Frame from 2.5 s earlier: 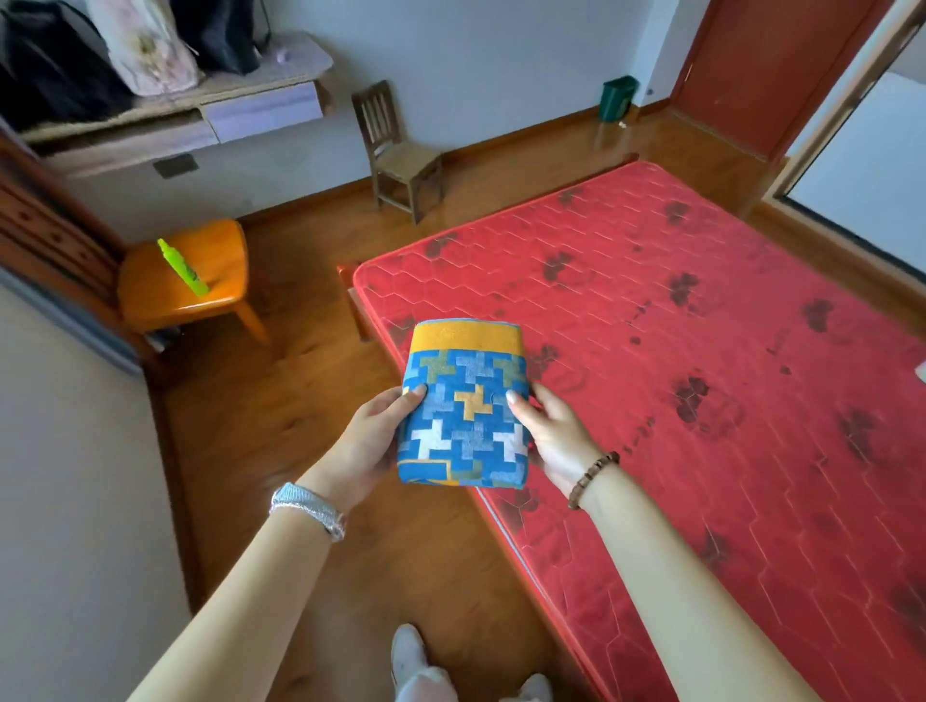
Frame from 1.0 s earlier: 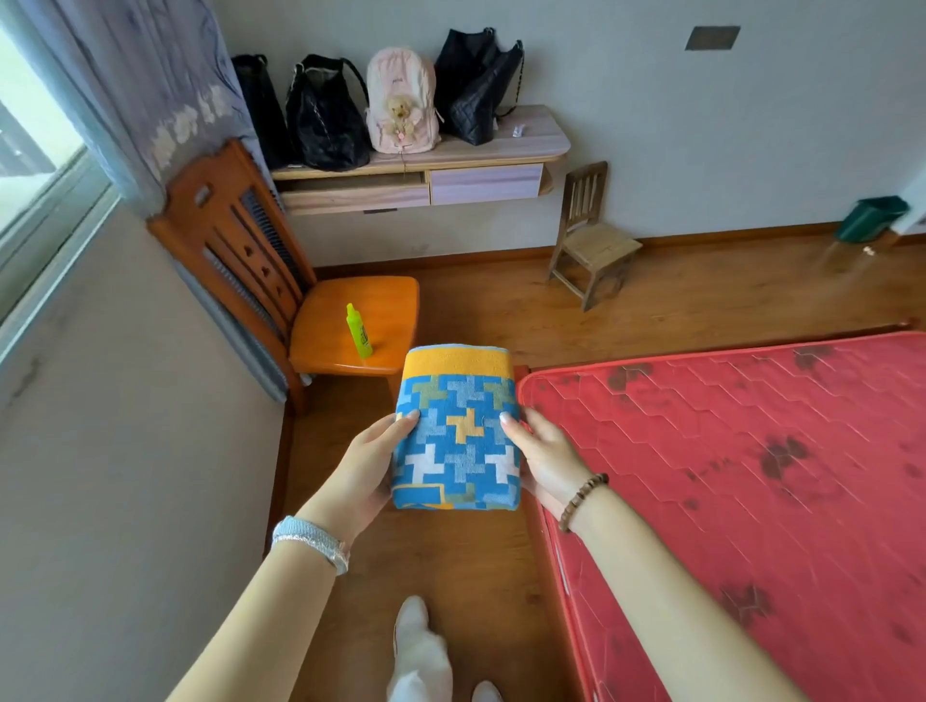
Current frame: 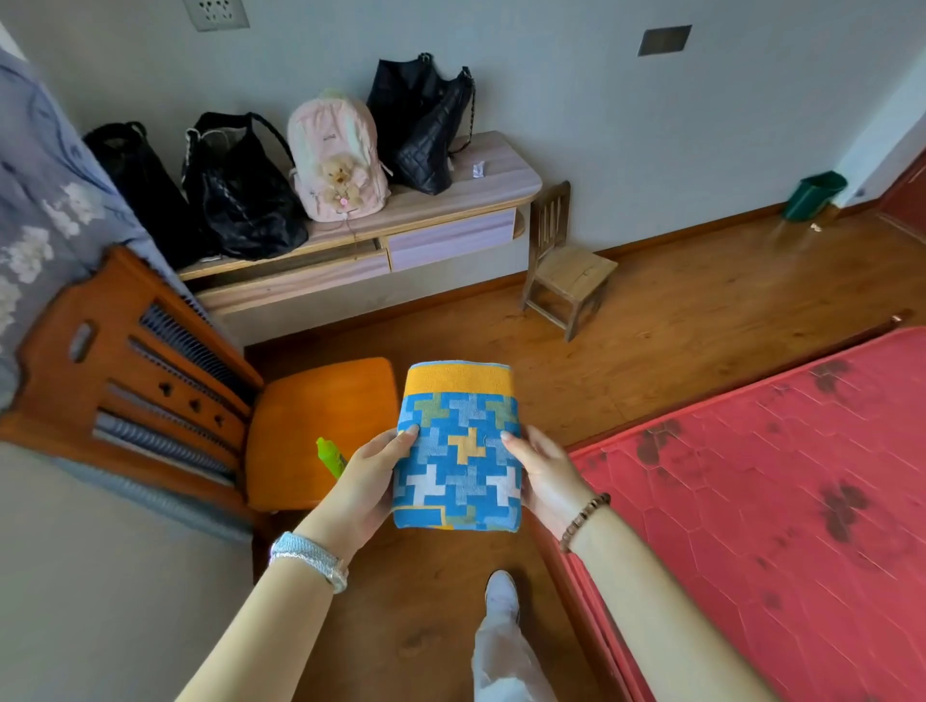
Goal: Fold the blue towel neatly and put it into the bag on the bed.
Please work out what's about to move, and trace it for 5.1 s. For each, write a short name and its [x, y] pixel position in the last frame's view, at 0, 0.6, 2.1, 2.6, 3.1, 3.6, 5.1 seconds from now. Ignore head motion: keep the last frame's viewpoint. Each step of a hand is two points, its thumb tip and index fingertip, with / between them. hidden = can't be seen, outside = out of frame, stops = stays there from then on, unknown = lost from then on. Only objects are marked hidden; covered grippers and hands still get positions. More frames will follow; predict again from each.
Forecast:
folded blue patterned towel with yellow band: [459, 446] [506, 305] [616, 203] [696, 178] [769, 150] [828, 137] outside
left hand: [416, 430]/[430, 434] [477, 288]/[484, 301] [602, 180]/[607, 193] [687, 156]/[690, 165] [759, 128]/[763, 141] [819, 117]/[821, 129] outside
right hand: [499, 434]/[491, 424] [538, 296]/[532, 295] [639, 206]/[637, 212] [721, 184]/[717, 190] [794, 155]/[791, 162] [852, 143]/[848, 149] outside

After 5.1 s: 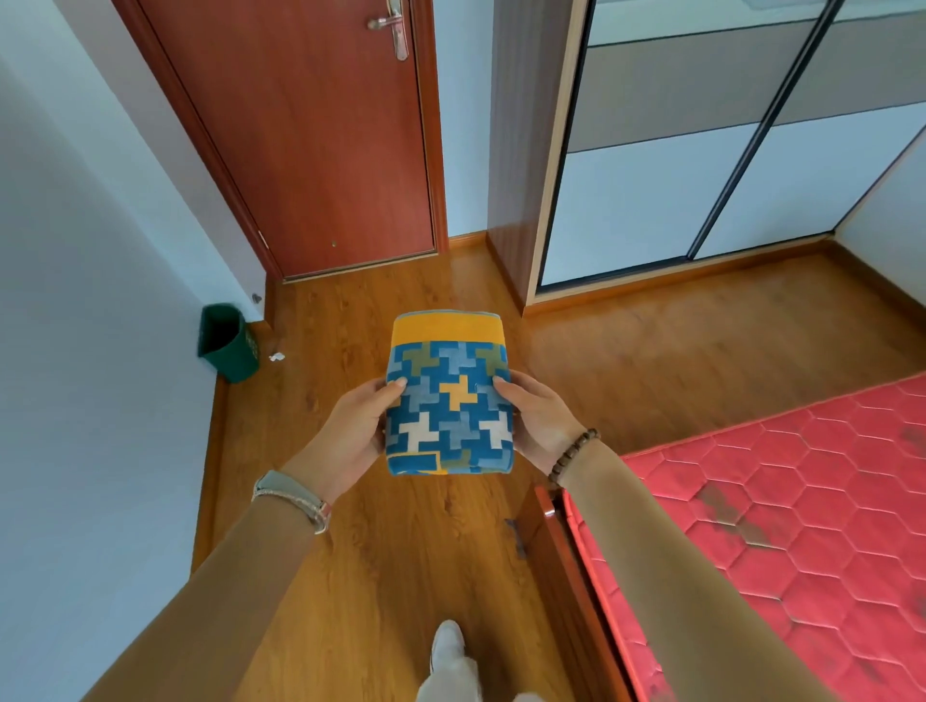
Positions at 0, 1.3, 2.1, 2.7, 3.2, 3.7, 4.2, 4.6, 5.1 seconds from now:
folded blue patterned towel with yellow band: [450, 392] [558, 210] [639, 169] [737, 183] [835, 182] [919, 177] outside outside outside
left hand: [405, 382]/[419, 378] [535, 190]/[543, 197] [625, 148]/[634, 156] [724, 162]/[732, 170] [823, 160]/[828, 171] [909, 156]/[915, 165] outside outside outside
right hand: [494, 383]/[482, 375] [586, 212]/[581, 208] [663, 176]/[659, 178] [764, 189]/[758, 193] [864, 191]/[857, 193] outside outside outside outside

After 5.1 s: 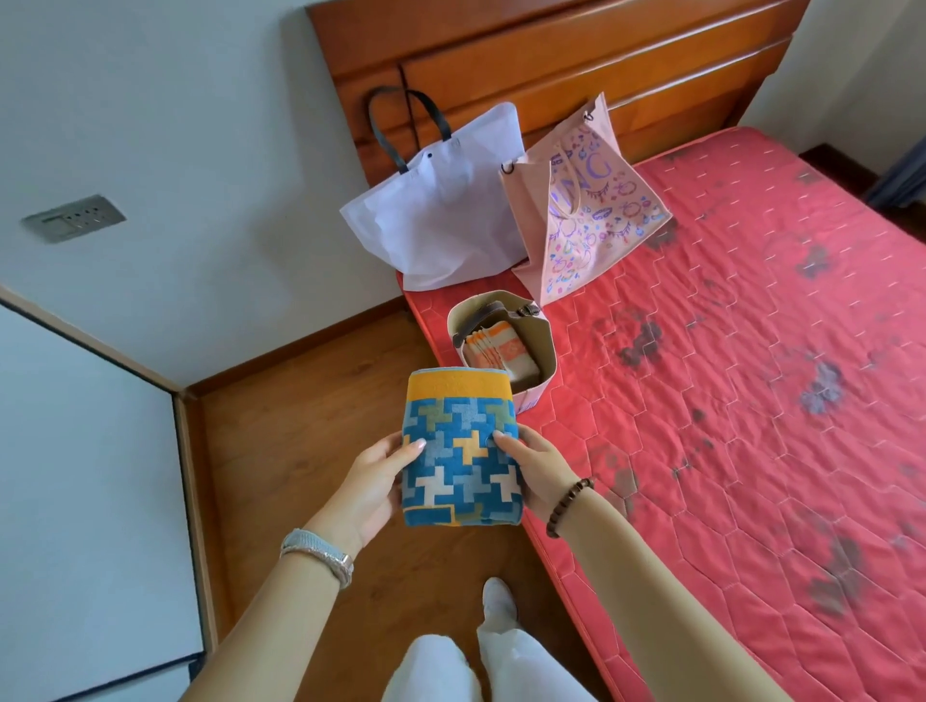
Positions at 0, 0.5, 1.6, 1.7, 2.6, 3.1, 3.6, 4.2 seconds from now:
folded blue patterned towel with yellow band: [462, 447] [470, 415] [512, 399] [515, 397] [503, 357] [493, 346] [499, 350] [494, 343]
left hand: [423, 444]/[427, 432] [437, 400]/[446, 396] [419, 310]/[427, 314] [420, 298]/[429, 303] [478, 308]/[480, 314] [489, 315]/[484, 327] [477, 323]/[486, 327] [481, 311]/[493, 308]
right hand: [491, 435]/[490, 430] [499, 412]/[500, 411] [533, 406]/[535, 409] [537, 401]/[536, 406] [525, 350]/[520, 356] [516, 330]/[507, 347] [518, 370]/[530, 370] [507, 362]/[527, 347]

